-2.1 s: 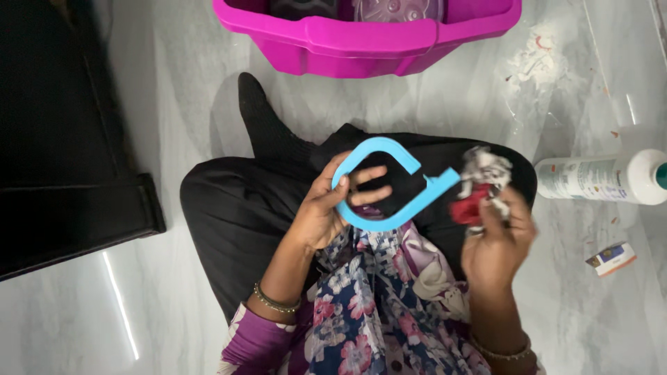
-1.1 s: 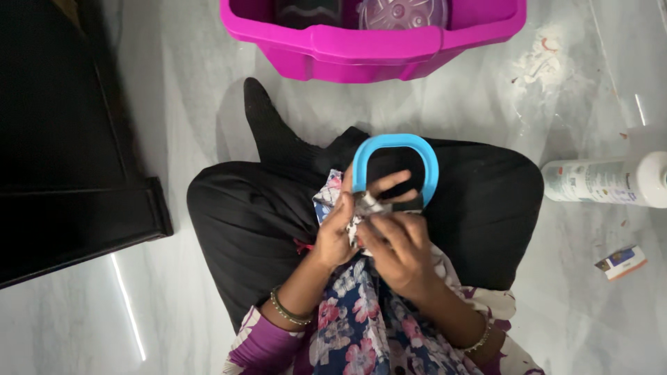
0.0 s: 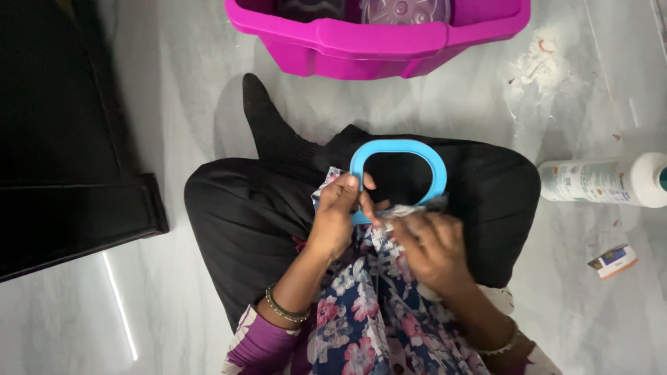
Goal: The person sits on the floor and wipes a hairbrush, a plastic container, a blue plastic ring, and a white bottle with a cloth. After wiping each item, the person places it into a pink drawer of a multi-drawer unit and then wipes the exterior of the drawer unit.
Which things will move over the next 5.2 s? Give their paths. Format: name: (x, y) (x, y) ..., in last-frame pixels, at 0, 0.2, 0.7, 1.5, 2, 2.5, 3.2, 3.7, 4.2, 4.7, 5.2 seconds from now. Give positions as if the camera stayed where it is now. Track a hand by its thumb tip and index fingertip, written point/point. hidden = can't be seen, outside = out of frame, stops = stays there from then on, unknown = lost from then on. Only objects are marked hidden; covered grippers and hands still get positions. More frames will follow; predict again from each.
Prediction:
blue plastic ring: (397, 179) (392, 173) (386, 180) (346, 186) (372, 184) (373, 205) (352, 191) (419, 214) outside outside outside
patterned wiping cloth: (409, 214) (440, 211) (418, 213) (390, 215) (406, 206) (416, 215) (411, 227) (411, 181) stops
left hand: (351, 176)/(372, 186) (344, 172)/(364, 182) (337, 173)/(356, 186) (297, 171)/(322, 150) (337, 178)/(340, 156) (319, 169)/(351, 159) (306, 172)/(336, 153) (379, 296)/(425, 246) outside outside (400, 170)/(408, 144)
right hand: (398, 232)/(395, 217) (437, 225)/(430, 210) (396, 229)/(396, 219) (373, 228)/(377, 217) (395, 219)/(393, 210) (407, 222)/(405, 217) (410, 245)/(419, 216) (490, 220)/(488, 212) outside outside (464, 165)/(467, 155)

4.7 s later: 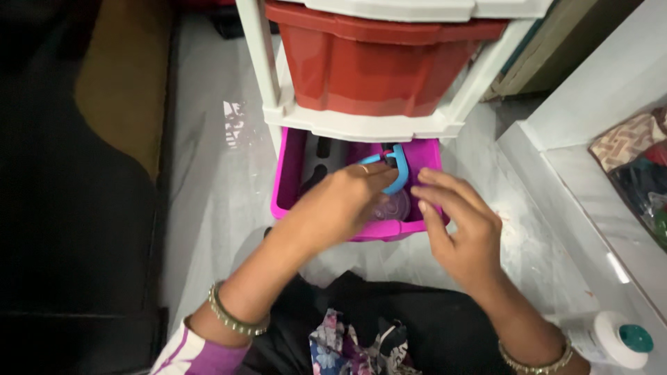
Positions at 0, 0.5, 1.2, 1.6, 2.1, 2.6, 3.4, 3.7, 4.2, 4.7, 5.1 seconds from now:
blue plastic ring: (381, 170) (379, 205) stops
patterned wiping cloth: (389, 349) (389, 349) outside outside outside outside (468, 367) (378, 331) (376, 321) (375, 321) (369, 368)
white bottle with teal cap: (610, 339) (610, 339) (610, 339) (610, 339) outside outside (403, 356) (394, 354) (390, 348) (391, 339) (392, 325)
left hand: (379, 206)/(395, 177) (384, 361)/(390, 337) outside outside outside/(627, 350) outside outside/(390, 317) outside/(392, 316) (411, 374)/(390, 305) (406, 356)/(405, 320) (393, 341)/(380, 292)
right hand: (425, 204)/(418, 188) (438, 362)/(439, 353) outside outside outside outside outside (387, 351)/(391, 328) (390, 341)/(388, 330) (372, 336)/(376, 315) outside

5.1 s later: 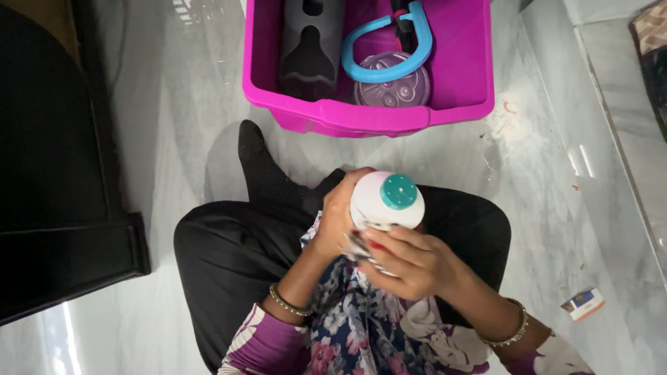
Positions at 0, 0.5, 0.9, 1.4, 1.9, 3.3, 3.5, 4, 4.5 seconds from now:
patterned wiping cloth: (367, 248) (392, 203) (400, 173) (399, 199) (389, 207) (382, 226) (408, 193) (390, 244) (367, 237)
white bottle with teal cap: (386, 206) (377, 222) (371, 214) (361, 225) (350, 219) (365, 237) (367, 238) (364, 217) (366, 238)
left hand: (389, 221)/(374, 173) (405, 244)/(386, 182) (391, 244)/(370, 180) (357, 232)/(357, 175) (324, 210)/(347, 166) (343, 274)/(359, 196) (340, 276)/(358, 194) (340, 258)/(340, 185) (330, 252)/(357, 198)
right hand: (372, 263)/(366, 265) (382, 225)/(379, 209) (407, 181)/(399, 182) (379, 236)/(392, 198) (348, 242)/(387, 198) (373, 258)/(361, 218) (395, 250)/(415, 185) (342, 277)/(385, 246) (357, 263)/(342, 239)

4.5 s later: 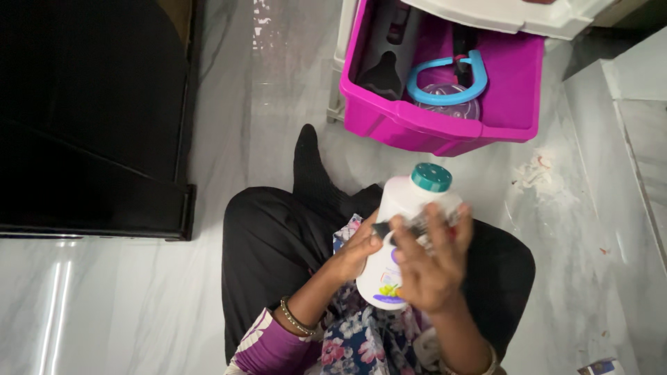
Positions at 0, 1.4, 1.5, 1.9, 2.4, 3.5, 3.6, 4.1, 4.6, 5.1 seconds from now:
patterned wiping cloth: (419, 225) (452, 232) (494, 209) (427, 241) (383, 265) (413, 218) (418, 219) (453, 233) (507, 254) (445, 214)
white bottle with teal cap: (406, 237) (421, 245) (424, 254) (394, 226) (387, 211) (361, 211) (368, 213) (407, 239) (428, 238) (419, 242)
left hand: (377, 238)/(402, 202) (401, 245)/(423, 203) (402, 251)/(430, 210) (356, 227)/(395, 194) (355, 236)/(381, 194) (337, 238)/(366, 200) (350, 246)/(371, 201) (415, 261)/(397, 206) (417, 264)/(408, 206) (414, 264)/(411, 212)
right hand: (404, 248)/(397, 222) (430, 258)/(432, 229) (480, 250)/(489, 204) (372, 276)/(440, 224) (361, 278)/(368, 255) (421, 244)/(415, 214) (428, 227)/(406, 211) (404, 236)/(391, 228) (524, 300)/(518, 246) (442, 226)/(458, 222)

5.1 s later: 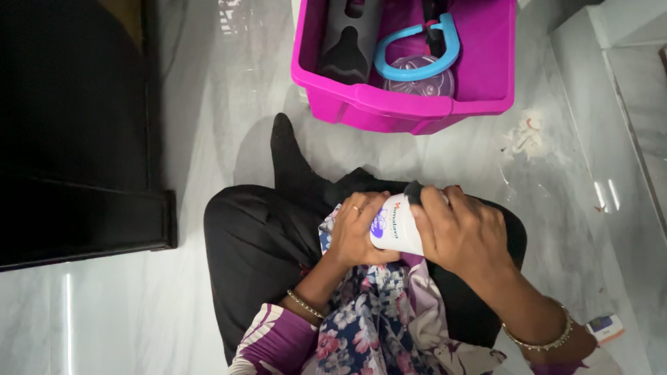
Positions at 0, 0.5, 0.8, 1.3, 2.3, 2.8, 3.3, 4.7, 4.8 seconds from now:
patterned wiping cloth: (419, 194) (456, 200) (405, 204) (399, 210) (347, 236) (412, 167) (398, 216) (390, 201) (392, 201)
white bottle with teal cap: (398, 224) (400, 215) (384, 220) (382, 211) (349, 191) (369, 215) (356, 206) (330, 186) (334, 186)
left hand: (396, 247)/(387, 195) (389, 241)/(376, 189) (388, 242)/(373, 188) (387, 239)/(369, 187) (328, 210)/(365, 186) (336, 212)/(371, 194) (322, 219)/(357, 188) (321, 212)/(331, 173) (326, 213)/(324, 171)
right hand: (417, 207)/(433, 201) (488, 184)/(467, 173) (398, 212)/(401, 190) (389, 235)/(392, 204) (340, 256)/(344, 225) (413, 196)/(403, 163) (403, 215)/(381, 204) (381, 229)/(385, 198) (387, 226)/(389, 199)

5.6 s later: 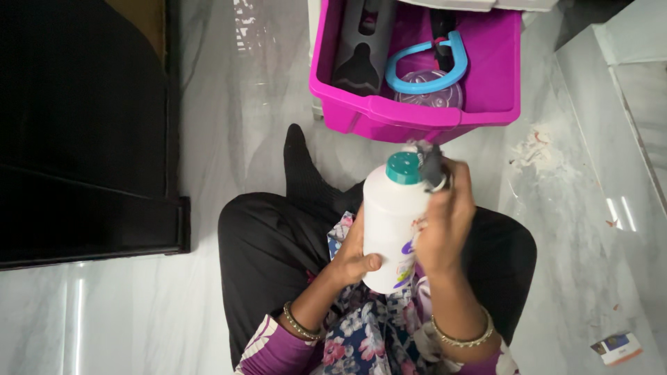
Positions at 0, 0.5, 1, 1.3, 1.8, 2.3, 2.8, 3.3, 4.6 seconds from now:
patterned wiping cloth: (431, 167) (408, 210) (386, 267) (391, 275) (472, 224) (445, 207) (433, 254) hidden (407, 242)
white bottle with teal cap: (396, 223) (355, 199) (386, 207) (394, 216) (412, 225) (411, 229) (396, 214) (409, 245) (563, 86)
left hand: (378, 261)/(381, 190) (354, 241)/(352, 187) (404, 251)/(380, 202) (403, 242)/(383, 195) (400, 250)/(387, 199) (404, 254)/(394, 200) (395, 247)/(374, 192) (409, 304)/(400, 210) (435, 126)/(443, 51)
right hand: (445, 195)/(429, 164) (407, 233)/(409, 207) (406, 221)/(384, 212) (405, 231)/(390, 227) (474, 249)/(479, 212) (436, 217)/(454, 205) (458, 235)/(435, 232) (425, 292)/(436, 228) (545, 151)/outside

